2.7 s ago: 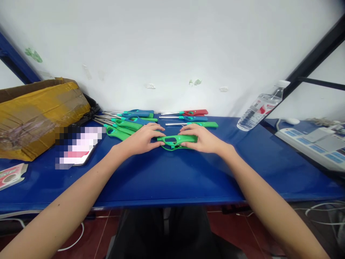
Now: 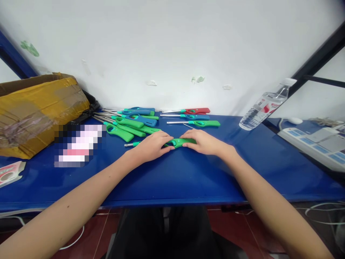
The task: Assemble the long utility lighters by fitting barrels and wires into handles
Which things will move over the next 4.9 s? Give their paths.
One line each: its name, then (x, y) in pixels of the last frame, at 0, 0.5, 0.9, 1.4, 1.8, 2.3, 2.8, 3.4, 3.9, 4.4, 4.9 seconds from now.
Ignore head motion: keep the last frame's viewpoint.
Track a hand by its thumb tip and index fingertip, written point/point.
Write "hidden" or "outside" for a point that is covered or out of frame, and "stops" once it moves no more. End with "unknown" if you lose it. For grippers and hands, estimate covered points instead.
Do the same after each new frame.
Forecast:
green long utility lighter: (172, 143) (173, 143) (173, 143) (171, 144) (173, 143) (170, 137) (172, 133) (172, 136) (171, 135) stops
left hand: (174, 148)/(174, 143) (174, 149)/(174, 143) (174, 150)/(173, 142) (175, 147)/(176, 145) (175, 146)/(174, 146) (171, 140)/(170, 139) (173, 140)/(171, 129) (172, 140)/(173, 134) (171, 139)/(173, 134) (166, 141)/(167, 138) (164, 142)/(164, 140)
right hand: (183, 145)/(179, 143) (183, 146)/(178, 142) (183, 146)/(178, 141) (184, 148)/(181, 143) (180, 146)/(179, 143) (185, 140)/(183, 136) (186, 128)/(184, 129) (184, 138)/(179, 132) (185, 139)/(181, 129) (190, 136)/(186, 132) (188, 138)/(184, 130)

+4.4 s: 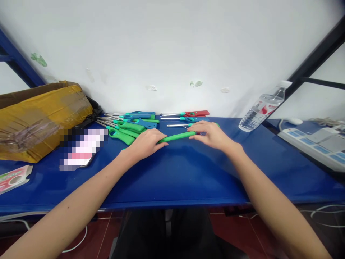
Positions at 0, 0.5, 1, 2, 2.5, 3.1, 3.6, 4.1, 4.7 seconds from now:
left hand: (167, 144)/(168, 141) (165, 145)/(165, 142) (168, 143)/(166, 139) (168, 140)/(171, 128) (165, 140)/(167, 130) (170, 146)/(173, 142) stops
right hand: (190, 138)/(186, 135) (188, 140)/(184, 133) (184, 139)/(182, 137) (191, 122)/(182, 131) (184, 142)/(182, 135) (180, 145)/(176, 138) (199, 136)/(197, 136) (197, 136)/(196, 139) (186, 139)/(183, 141)

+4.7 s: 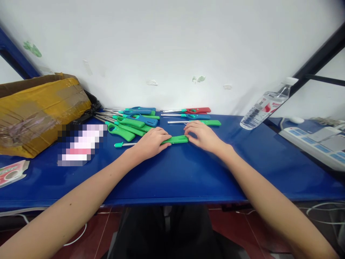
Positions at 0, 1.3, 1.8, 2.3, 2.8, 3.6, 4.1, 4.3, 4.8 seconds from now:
small red-handled screwdriver: (192, 129) (190, 127) (192, 128) (195, 131) (199, 116) (201, 118) stops
left hand: (170, 144)/(172, 140) (170, 144)/(172, 140) (170, 144)/(172, 140) (174, 147)/(181, 141) (179, 153)/(182, 139) (183, 155)/(184, 139) unknown
right hand: (187, 136)/(184, 138) (187, 136)/(185, 140) (194, 129)/(189, 129) (201, 133)/(196, 133) (196, 115)/(197, 108) (221, 97)/(202, 115) (211, 100)/(200, 118) (208, 101)/(198, 118) (208, 101)/(201, 119)

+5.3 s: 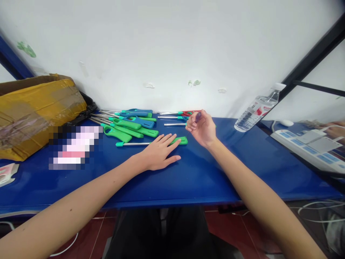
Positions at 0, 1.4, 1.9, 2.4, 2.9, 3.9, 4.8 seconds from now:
right hand: (202, 105)/(196, 122) (193, 102)/(191, 114) (188, 113)/(190, 116) (192, 108)/(191, 115) (191, 107)/(187, 117) (190, 114)/(190, 118) (191, 113)/(192, 118)

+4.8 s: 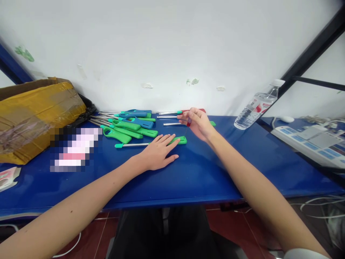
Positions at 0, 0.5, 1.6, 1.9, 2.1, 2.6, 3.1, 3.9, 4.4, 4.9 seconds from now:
left hand: (178, 156)/(180, 140) (168, 146)/(178, 139) unknown
right hand: (189, 112)/(191, 117) (195, 103)/(190, 115) (188, 110)/(189, 114) (194, 104)/(188, 112) (195, 102)/(189, 113) (187, 110)/(183, 114) (192, 105)/(186, 114) (191, 104)/(183, 114) (189, 109)/(183, 113) (195, 104)/(188, 110)

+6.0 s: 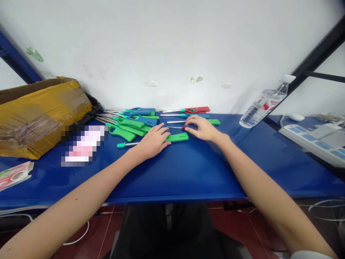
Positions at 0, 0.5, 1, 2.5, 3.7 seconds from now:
green long utility lighter: (171, 138) (171, 133) (177, 119) (173, 128) (171, 129)
left hand: (170, 142)/(170, 136) (171, 138)/(172, 128) (155, 127)/(157, 116) (166, 134)/(168, 130) (163, 131)/(163, 127)
right hand: (186, 130)/(184, 128) (183, 134)/(177, 132) (200, 124)/(194, 119) (196, 129)/(188, 124) (182, 133)/(182, 129)

